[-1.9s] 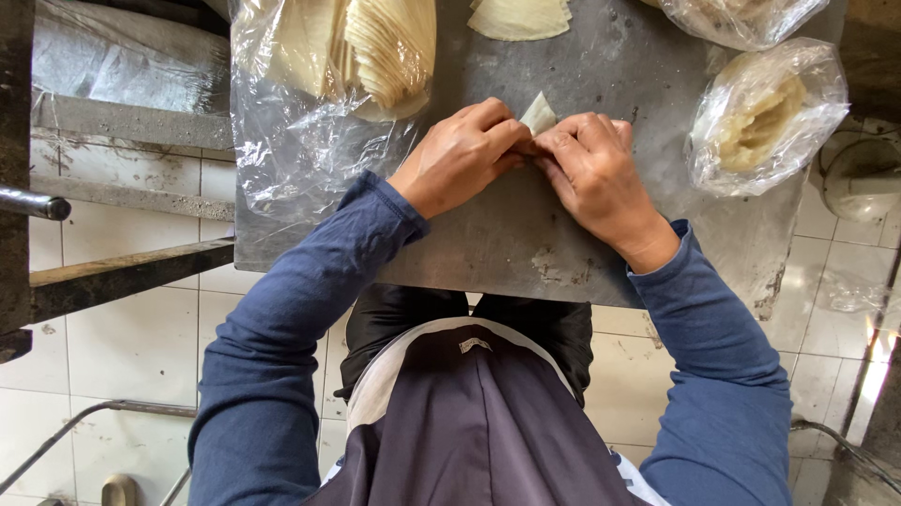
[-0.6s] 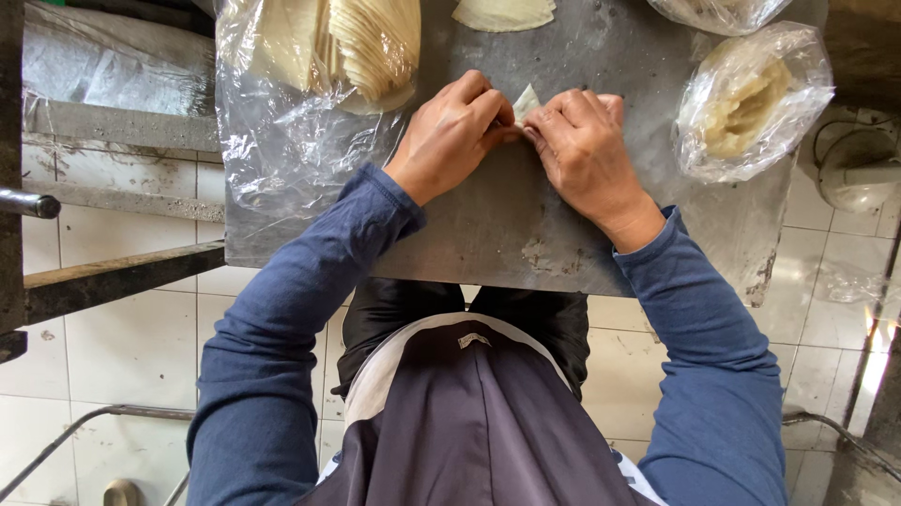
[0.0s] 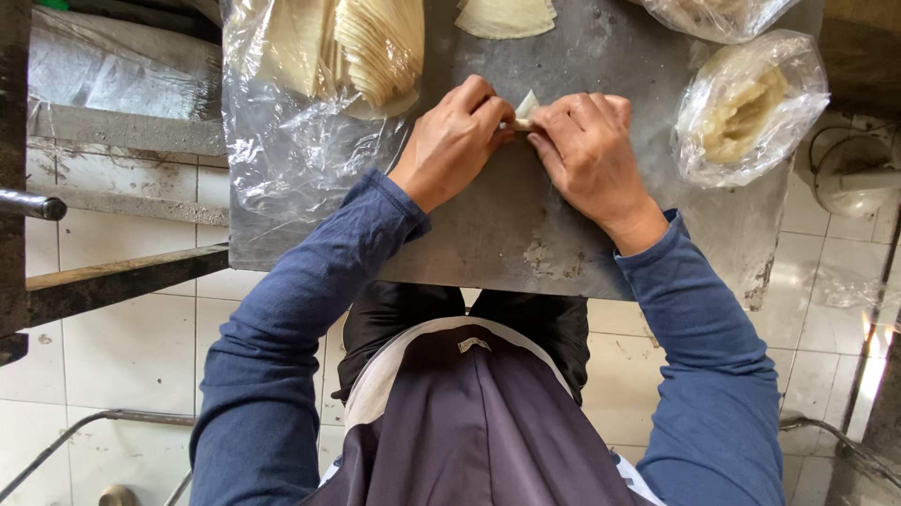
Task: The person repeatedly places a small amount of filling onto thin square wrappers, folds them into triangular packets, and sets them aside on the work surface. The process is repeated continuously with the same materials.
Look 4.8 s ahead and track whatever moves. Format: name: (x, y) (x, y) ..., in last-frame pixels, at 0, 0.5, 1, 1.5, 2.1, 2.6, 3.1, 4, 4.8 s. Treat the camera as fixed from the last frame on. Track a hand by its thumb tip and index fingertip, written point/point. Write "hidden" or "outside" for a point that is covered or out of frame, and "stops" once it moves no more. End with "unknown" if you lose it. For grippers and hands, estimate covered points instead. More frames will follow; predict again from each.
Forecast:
thin triangular pastry wrapper: (524, 118) (519, 97) (521, 81) (566, 61) hidden hidden hidden hidden hidden
thin triangular pastry wrapper: (508, 14) (508, 14) (508, 14) (508, 14) (508, 14) (508, 14) (508, 14) hidden (521, 117)
left hand: (512, 129)/(502, 115) (497, 105)/(502, 81) (498, 100)/(500, 79) (499, 103)/(505, 84) (499, 103)/(507, 88) (489, 101)/(497, 78) (462, 76)/(459, 34) (452, 64)/(457, 32) (489, 128)/(481, 110)
right hand: (532, 131)/(535, 120) (518, 131)/(537, 75) (544, 97)/(537, 73) (598, 80)/(593, 59) (678, 292)/(674, 290) (858, 295)/(854, 292) (529, 82)/(532, 64) unknown

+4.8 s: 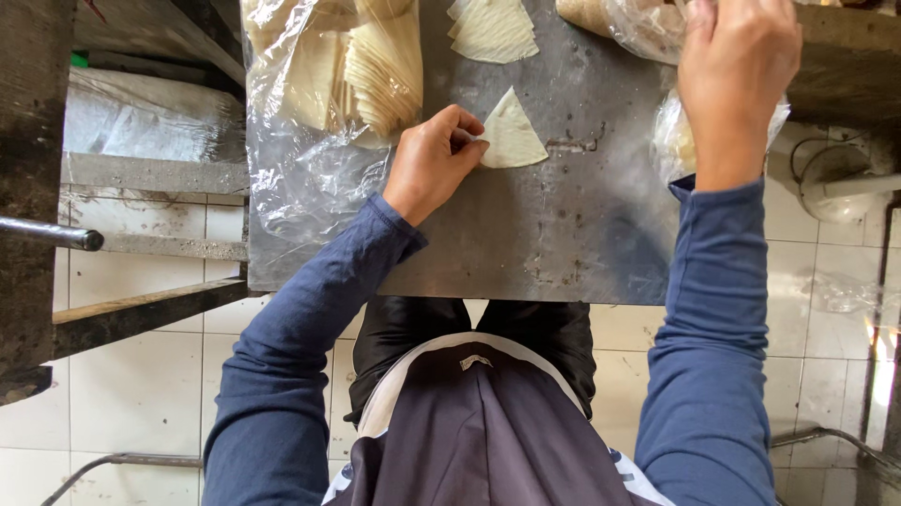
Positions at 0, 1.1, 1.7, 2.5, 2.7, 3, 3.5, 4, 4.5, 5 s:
small white plastic spoon: (681, 8) (706, 15) (635, 66) (538, 136) (531, 140) (519, 140) (518, 144) (517, 138) (510, 141) (590, 84)
right hand: (701, 10)/(707, 13) (722, 5)/(713, 29) outside/(706, 10) (575, 136)/(566, 132) (563, 140)/(556, 136) (545, 149)/(538, 140) (558, 154)/(542, 145) (556, 152)/(539, 145) (550, 150)/(531, 146) (720, 47)/(712, 27)

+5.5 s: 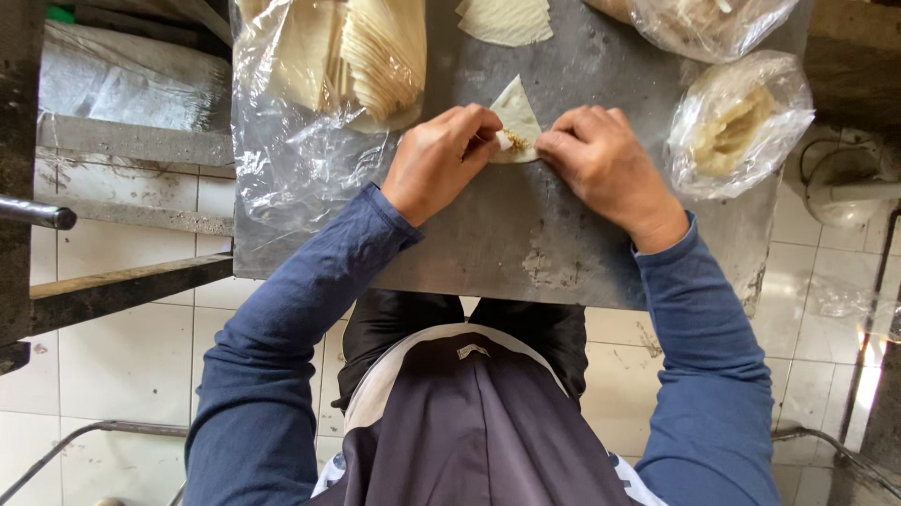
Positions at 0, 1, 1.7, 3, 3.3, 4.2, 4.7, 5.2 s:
thin triangular pastry wrapper: (515, 129) (513, 128) (510, 124) (513, 128) (512, 131) (515, 123) (512, 119) (509, 109)
left hand: (494, 142)/(491, 122) (490, 151)/(493, 135) (486, 153)/(496, 137) (488, 151)/(493, 139) (495, 137)/(495, 117) (499, 135)/(487, 120) (499, 125)/(489, 116) (492, 105)/(487, 100)
right hand: (542, 155)/(543, 142) (549, 148)/(538, 140) (515, 154)/(512, 140) (521, 151)/(518, 145) (524, 144)/(524, 129) (514, 142)/(520, 134) (512, 132)/(518, 125) (519, 139)/(524, 99)

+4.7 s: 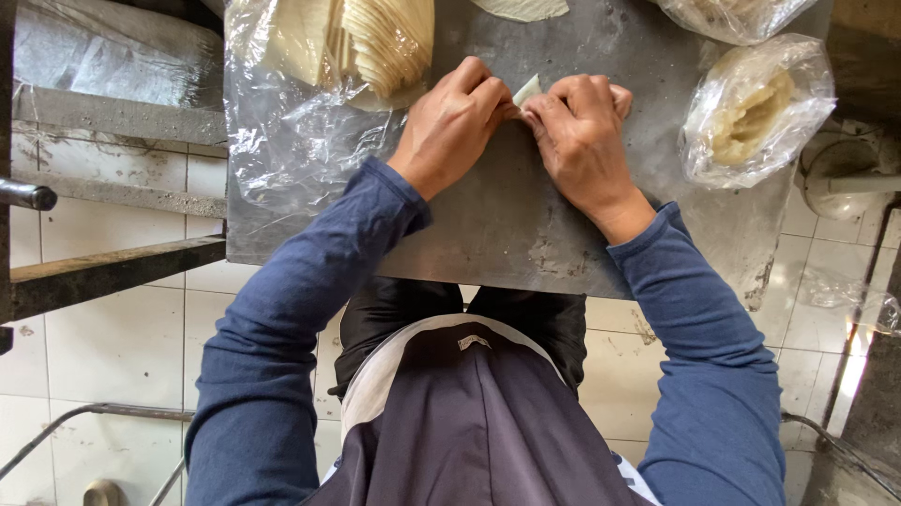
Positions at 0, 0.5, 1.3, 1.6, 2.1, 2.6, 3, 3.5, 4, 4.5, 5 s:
thin triangular pastry wrapper: (522, 101) (519, 90) (529, 47) (546, 49) hidden hidden hidden hidden hidden hidden hidden
thin triangular pastry wrapper: (522, 7) (522, 7) (522, 7) (522, 7) (522, 7) (522, 7) (522, 7) outside (505, 17) (516, 61) (526, 103)
left hand: (508, 107)/(499, 98) (503, 86)/(498, 80) (501, 73)/(497, 66) (502, 79)/(499, 73) (503, 87)/(501, 81) (499, 87)/(499, 83) (470, 61)/(475, 33) (465, 52)/(462, 11) (465, 47)/(468, 13) (470, 51)/(475, 29) (512, 108)/(493, 73)
right hand: (522, 115)/(529, 108) (528, 123)/(535, 80) (547, 73)/(544, 44) (568, 58)/(559, 38) (768, 304)/(756, 310) (744, 267)/(732, 267) (830, 237)/(842, 231) (520, 6)/(519, 4) outside unknown

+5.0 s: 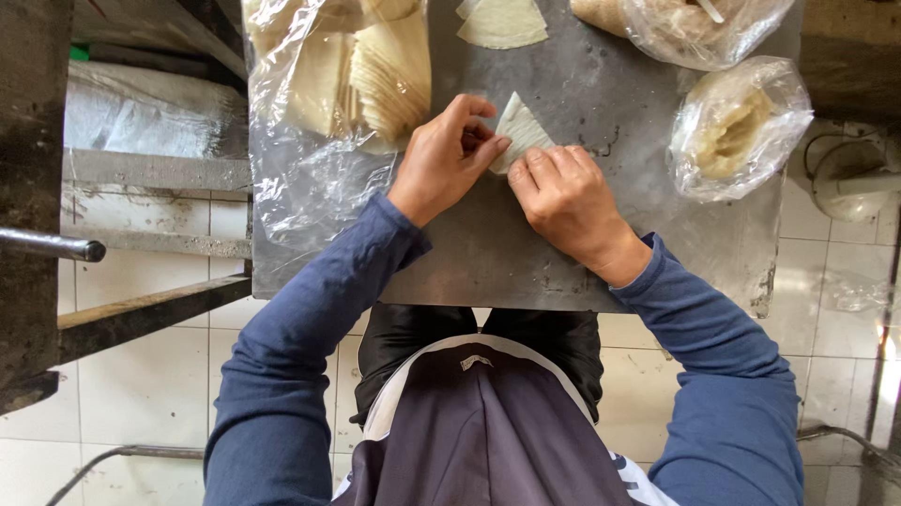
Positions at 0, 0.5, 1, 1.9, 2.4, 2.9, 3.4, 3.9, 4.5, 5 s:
thin triangular pastry wrapper: (520, 135) (526, 144) (517, 150) stops
small white plastic spoon: (708, 8) hidden hidden hidden (551, 143) (526, 154) (521, 157) (603, 83) (678, 44) (739, 12)
left hand: (507, 140)/(488, 111) (493, 155)/(496, 130) (491, 157)/(480, 123) (485, 158)/(476, 128) (482, 158)/(471, 130) stops
right hand: (522, 174)/(523, 161) (730, 2)/(741, 3) outside/(740, 11) outside/(758, 5) (583, 144)/(576, 141) (554, 169)/(542, 157) (542, 170)/(532, 161) (652, 112)/(640, 101) (749, 15)/(735, 24) (757, 4)/(746, 12)

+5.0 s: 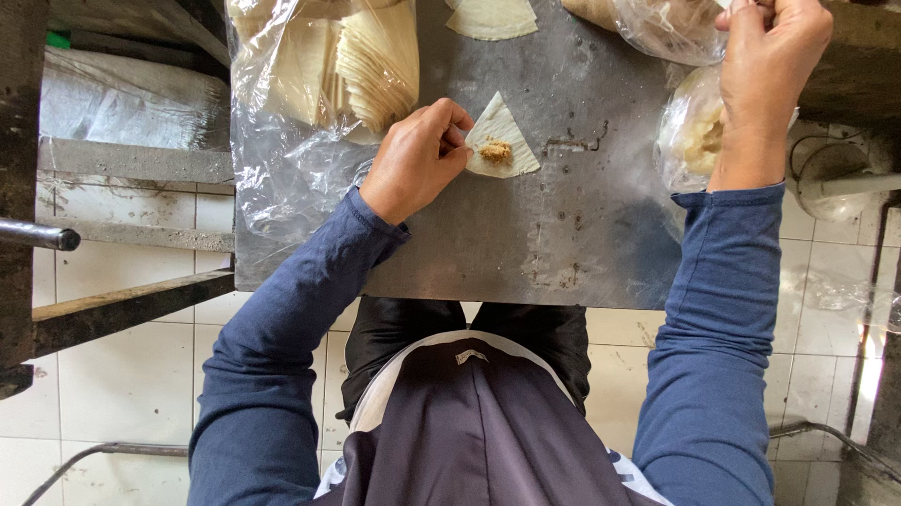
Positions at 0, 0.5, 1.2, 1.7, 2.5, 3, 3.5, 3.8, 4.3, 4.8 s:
small white plastic spoon: (725, 6) (612, 67) (509, 141) (569, 93) (687, 0) (687, 0) hidden hidden hidden hidden
left hand: (466, 152)/(462, 127) (463, 152)/(457, 126) (465, 154)/(459, 127) (464, 149)/(460, 125) (477, 150)/(472, 127) (475, 156)/(476, 131) (473, 161)/(474, 134) (470, 163)/(475, 149) (477, 171)/(478, 153) (473, 174)/(481, 145)
right hand: outside/(732, 6) (660, 77)/(649, 73) (540, 147)/(526, 140) (730, 45)/(723, 41) (528, 166)/(522, 155) (520, 155)/(507, 141) (497, 156)/(498, 137) (497, 156)/(499, 144) (500, 182)/(496, 152) (500, 161)/(496, 150)

